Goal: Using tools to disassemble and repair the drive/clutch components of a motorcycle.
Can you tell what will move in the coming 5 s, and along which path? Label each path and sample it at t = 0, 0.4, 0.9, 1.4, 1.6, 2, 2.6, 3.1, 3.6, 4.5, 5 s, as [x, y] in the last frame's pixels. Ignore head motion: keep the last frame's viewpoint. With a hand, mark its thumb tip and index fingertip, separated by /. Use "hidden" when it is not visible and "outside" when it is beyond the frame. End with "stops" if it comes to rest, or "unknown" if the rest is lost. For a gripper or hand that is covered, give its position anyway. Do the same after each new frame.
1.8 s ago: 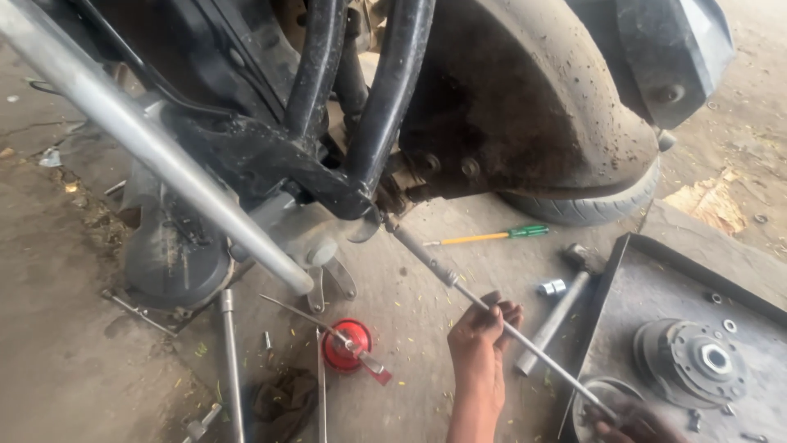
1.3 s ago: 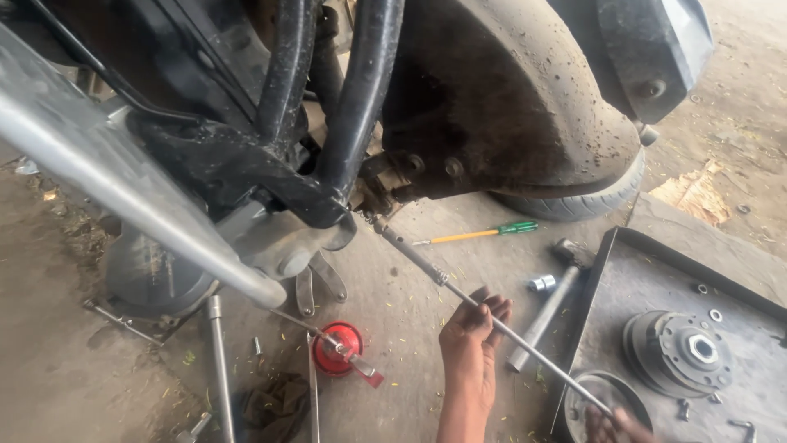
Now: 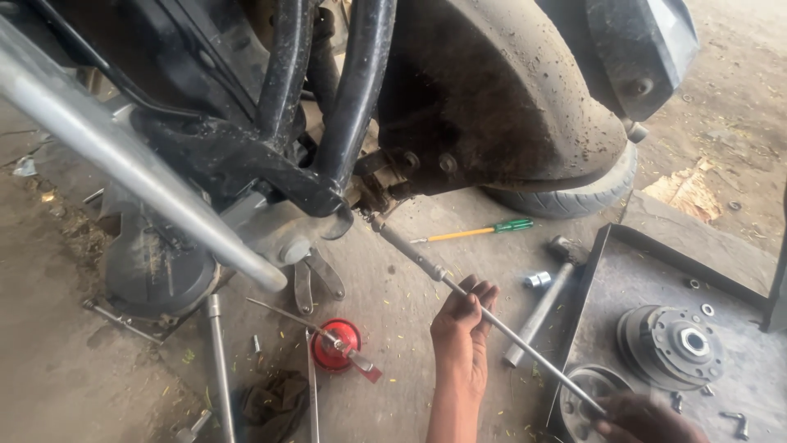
right hand: [608, 424]/[607, 407] [613, 407]/[607, 406] [609, 426]/[608, 416] [593, 441]/[591, 399] outside/[617, 392] [609, 436]/[608, 409] [590, 423]/[607, 410] [611, 437]/[613, 412] [641, 434]/[616, 437] [617, 425]/[604, 422] [607, 416]/[606, 408]

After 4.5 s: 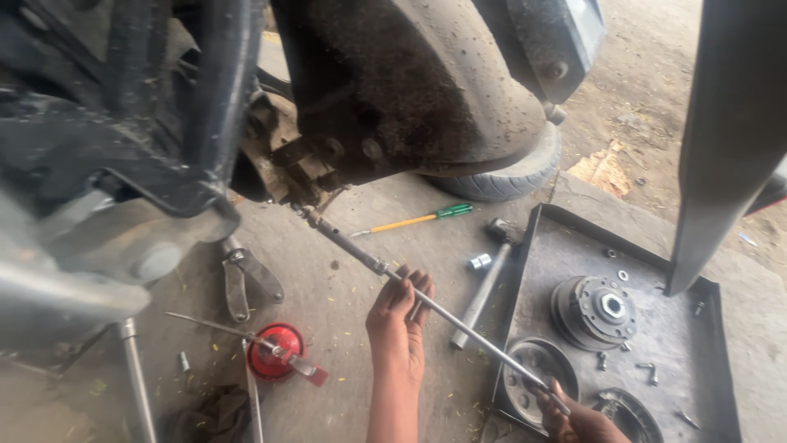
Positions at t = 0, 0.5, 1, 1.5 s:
right hand: [558, 390]/[548, 388] [549, 382]/[548, 375] [537, 392]/[528, 367] [556, 386]/[553, 365]

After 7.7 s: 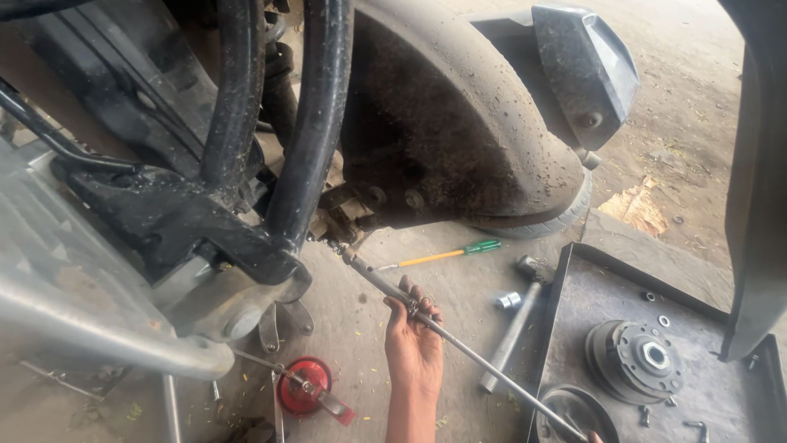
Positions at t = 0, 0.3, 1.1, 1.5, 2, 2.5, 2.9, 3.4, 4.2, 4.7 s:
left hand: [391, 296]/[409, 278] [390, 296]/[408, 279] [394, 313]/[408, 294] [397, 312]/[411, 293] [397, 310]/[412, 291] [398, 305]/[410, 287] [411, 319]/[423, 306] [436, 323]/[440, 310] [436, 328]/[435, 310] [437, 328]/[432, 309]
right hand: [418, 421]/[416, 398] [419, 340]/[414, 316] [453, 331]/[434, 312] outside [604, 434]/outside [634, 416]/[616, 423] [643, 431]/[623, 432] outside/[588, 416] [622, 438]/outside outside/[594, 433]

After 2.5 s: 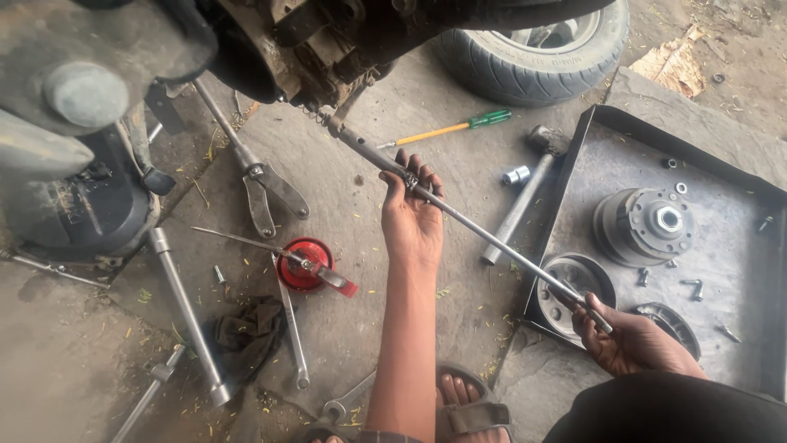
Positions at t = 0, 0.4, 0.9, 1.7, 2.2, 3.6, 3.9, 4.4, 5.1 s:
left hand: [388, 171]/[404, 152] [403, 186]/[418, 174] [432, 190]/[437, 177] [431, 195]/[431, 177] [432, 194]/[428, 175] [428, 195]/[427, 180] [423, 204]/[423, 182] [422, 191]/[414, 171] [430, 186]/[432, 175]
right hand: [626, 289]/[606, 295] [630, 302]/[610, 303] [571, 310]/[585, 286] [612, 307]/[584, 318] [591, 327]/[585, 303] [603, 306]/[578, 323] [586, 319]/[566, 310] [597, 311]/[578, 301] [593, 307]/[583, 297]

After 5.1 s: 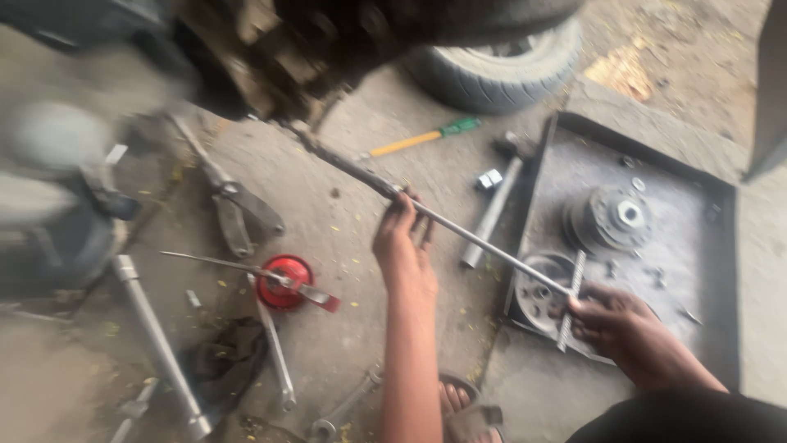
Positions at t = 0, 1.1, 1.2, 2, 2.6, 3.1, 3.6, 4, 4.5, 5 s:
long metal T-handle socket wrench: [438, 219] [446, 224] [445, 221] [425, 214] [424, 214] [422, 213] [424, 219] [425, 217] [427, 225] [431, 231]
right hand: [572, 307]/[562, 297] [584, 302]/[559, 309] [593, 296]/[562, 294] [543, 296]/[547, 284] [562, 289]/[543, 286] [580, 287]/[546, 283] [573, 288]/[534, 289] [573, 314]/[566, 301] [567, 314]/[553, 303] [563, 317]/[550, 312]

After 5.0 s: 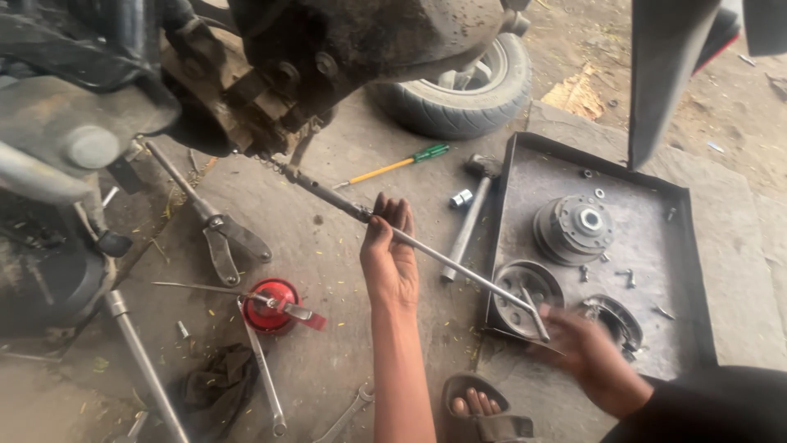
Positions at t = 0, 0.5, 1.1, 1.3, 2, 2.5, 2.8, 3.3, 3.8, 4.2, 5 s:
left hand: [381, 216]/[386, 198] [379, 218]/[382, 199] [380, 215]/[382, 197] [380, 218]/[380, 200] [375, 219]/[381, 202] [379, 220]/[379, 203] [379, 220]/[378, 202] [378, 218]/[376, 200] [371, 218]/[369, 200] [375, 221]/[377, 203] [361, 220]/[367, 200]
right hand: [544, 313]/[533, 310] [536, 328]/[533, 305] [552, 322]/[545, 305] [534, 321]/[523, 304] [530, 329]/[525, 305] [526, 335]/[528, 312] [554, 340]/[546, 323] [550, 327]/[561, 288] [545, 333]/[544, 314] [520, 332]/[533, 325] [539, 330]/[544, 300]

